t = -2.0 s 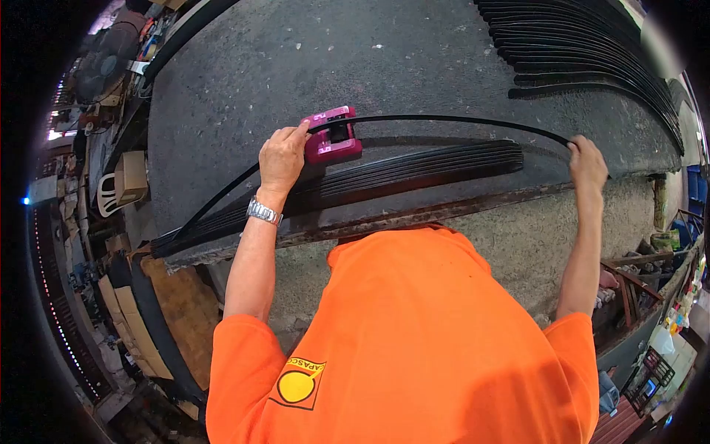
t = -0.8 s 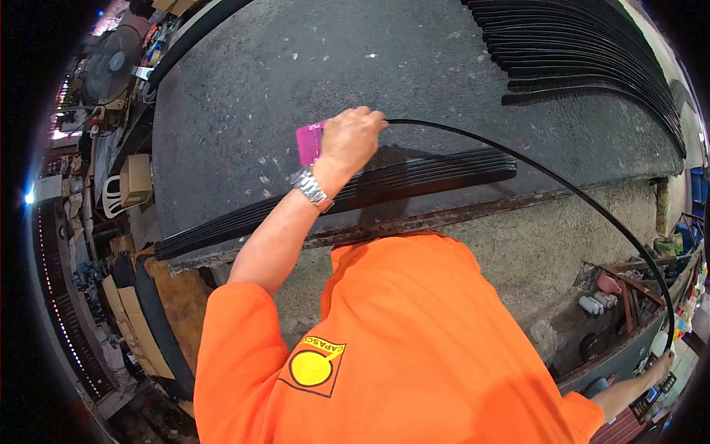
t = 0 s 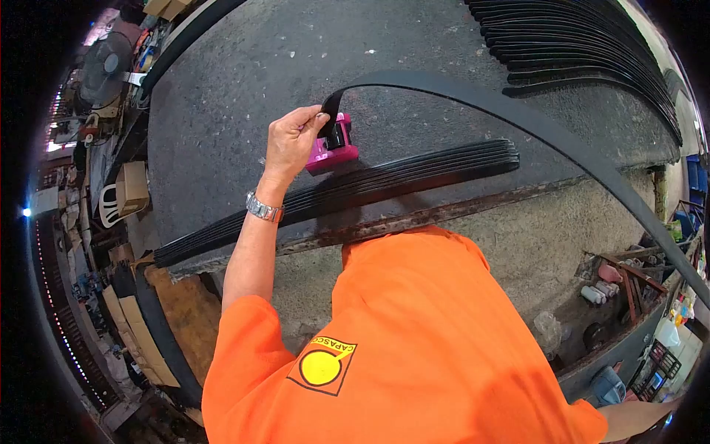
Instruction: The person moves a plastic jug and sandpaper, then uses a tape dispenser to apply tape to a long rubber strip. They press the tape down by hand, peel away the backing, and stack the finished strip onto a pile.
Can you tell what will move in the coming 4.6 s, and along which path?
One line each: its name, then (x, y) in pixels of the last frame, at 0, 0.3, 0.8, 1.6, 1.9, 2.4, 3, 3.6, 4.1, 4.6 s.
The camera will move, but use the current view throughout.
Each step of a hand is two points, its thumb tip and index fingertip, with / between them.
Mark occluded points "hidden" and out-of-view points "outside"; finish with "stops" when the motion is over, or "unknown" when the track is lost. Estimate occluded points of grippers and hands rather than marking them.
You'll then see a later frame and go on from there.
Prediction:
long black rubber strip: (538, 125) (522, 137) outside (221, 141) (237, 142) (263, 145) (293, 148) (415, 112) (522, 119) (560, 151)
left hand: (326, 118)/(322, 109) (324, 117)/(323, 109) (309, 94)/(315, 99) (79, 281)/(76, 280) unknown

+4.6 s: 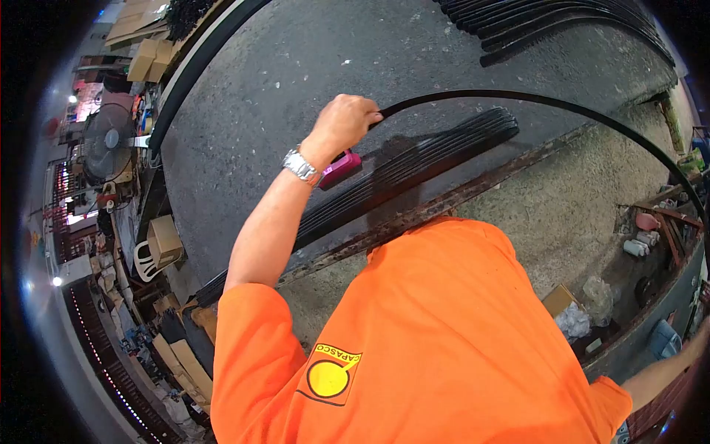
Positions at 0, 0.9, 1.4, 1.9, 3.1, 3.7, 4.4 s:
long black rubber strip: (560, 104) (335, 95) (300, 92) (302, 100) (302, 100) (302, 100) (312, 110)
pink roller dispenser: (339, 168) (339, 168) (339, 168) (339, 168) (339, 168) (317, 162) (312, 159)
left hand: (380, 116)/(375, 114) (153, 214)/(153, 210) (197, 258)/(199, 255) (224, 239)/(208, 241) (229, 239)/(209, 238) (220, 243)/(207, 239) (204, 209)/(199, 202)

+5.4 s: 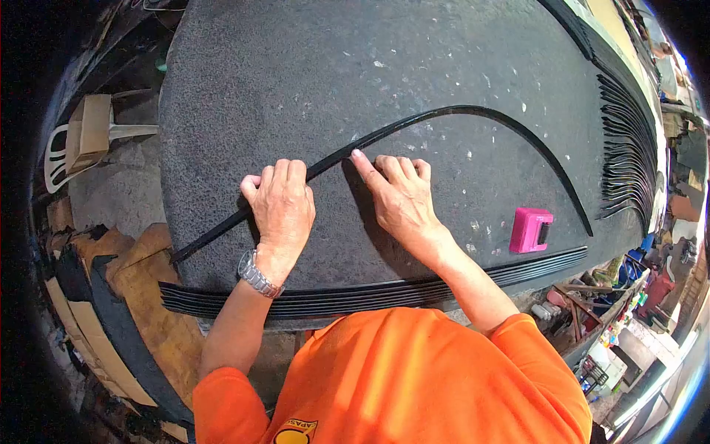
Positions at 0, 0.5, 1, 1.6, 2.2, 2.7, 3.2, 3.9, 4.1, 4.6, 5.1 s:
long black rubber strip: (405, 122) (406, 121) (406, 122) (404, 121) (404, 121) (404, 122) (403, 121) (414, 112) (436, 95) (447, 80) (412, 83)
left hand: (300, 185)/(301, 176) (300, 185)/(301, 177) (299, 184)/(301, 177) (300, 184)/(301, 176) (301, 185)/(301, 176) (301, 184)/(301, 177) (301, 184)/(301, 175) (300, 177)/(304, 176) (302, 187)/(300, 189) (298, 178)/(293, 165) (287, 177)/(280, 160)
right hand: (383, 187)/(361, 152) (400, 175)/(382, 139) (391, 176)/(375, 144) (393, 177)/(374, 145) (394, 175)/(375, 144) (390, 173)/(373, 147) (387, 177)/(371, 146) (432, 198)/(422, 174) (427, 236)/(421, 216) (547, 261)/(554, 251) (569, 247)/(574, 240)

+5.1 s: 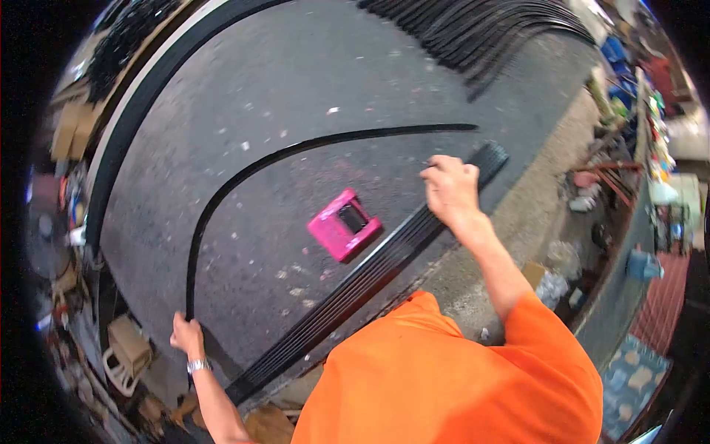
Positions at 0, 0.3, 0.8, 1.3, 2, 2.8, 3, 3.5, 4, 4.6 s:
long black rubber strip: (253, 168) (240, 183) (247, 173) (257, 166) (292, 145) (263, 172) (258, 185) (260, 196) (258, 191) (257, 190)
left hand: (190, 323)/(183, 317) (187, 343)/(179, 334) (190, 351)/(183, 346) (185, 325)/(167, 307) (292, 156)/(295, 138) (252, 187)/(252, 176) (247, 200)/(246, 191) (250, 206)/(249, 195) (246, 205)/(244, 198) (246, 210)/(242, 202)
right hand: (430, 182)/(425, 171) (411, 141)/(397, 110) (428, 131)/(412, 105) (425, 131)/(408, 109) (425, 133)/(408, 112) (399, 108)/(380, 88) (382, 109)/(362, 92) (381, 222)/(355, 212) (344, 142)/(341, 101) (321, 162)/(302, 133)

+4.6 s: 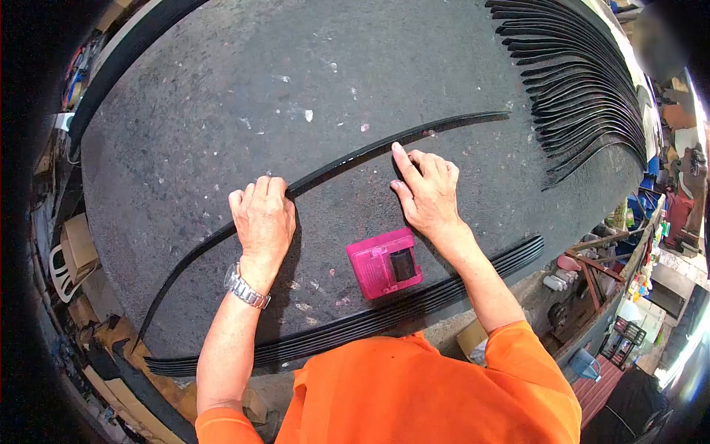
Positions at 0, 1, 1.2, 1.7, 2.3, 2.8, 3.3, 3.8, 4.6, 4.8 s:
long black rubber strip: (305, 183) (307, 183) (308, 181) (307, 182) (303, 184) (299, 186) (275, 197) (291, 189) (234, 189) (229, 197)
left hand: (281, 199)/(282, 191) (281, 197)/(282, 190) (281, 197)/(282, 190) (280, 197)/(282, 191) (279, 198)/(282, 189) (280, 199)/(278, 190) (215, 238)/(211, 226) (233, 241)/(229, 232) (205, 236)/(199, 231) (207, 238)/(202, 234)
right hand: (396, 187)/(396, 148) (409, 174)/(408, 140) (400, 178)/(397, 144) (405, 175)/(403, 141) (411, 175)/(415, 138) (450, 195)/(453, 177) (444, 205)/(439, 186) (435, 286)/(413, 270) (318, 147)/(322, 89) (285, 209)/(267, 159)

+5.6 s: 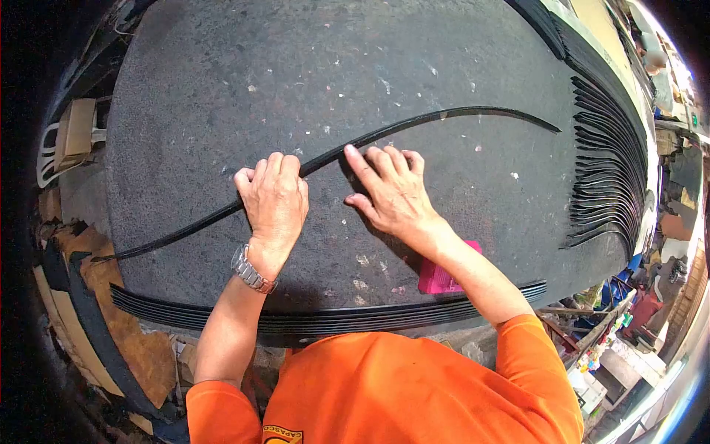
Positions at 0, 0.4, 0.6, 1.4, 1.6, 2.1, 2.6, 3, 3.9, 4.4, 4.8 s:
long black rubber strip: (331, 155) (342, 151) (344, 149) (345, 149) (346, 149) (346, 149) (347, 150) (348, 150) (362, 143) (367, 143) (360, 165)
right hand: (353, 199)/(352, 149) (384, 181)/(394, 134) (387, 177)/(400, 129) (385, 178)/(391, 134) (392, 174)/(399, 132) (379, 177)/(384, 138) (394, 176)/(404, 131) (401, 172)/(410, 130) (500, 148)/(507, 121) (526, 135)/(525, 115) (548, 181)/(549, 156)

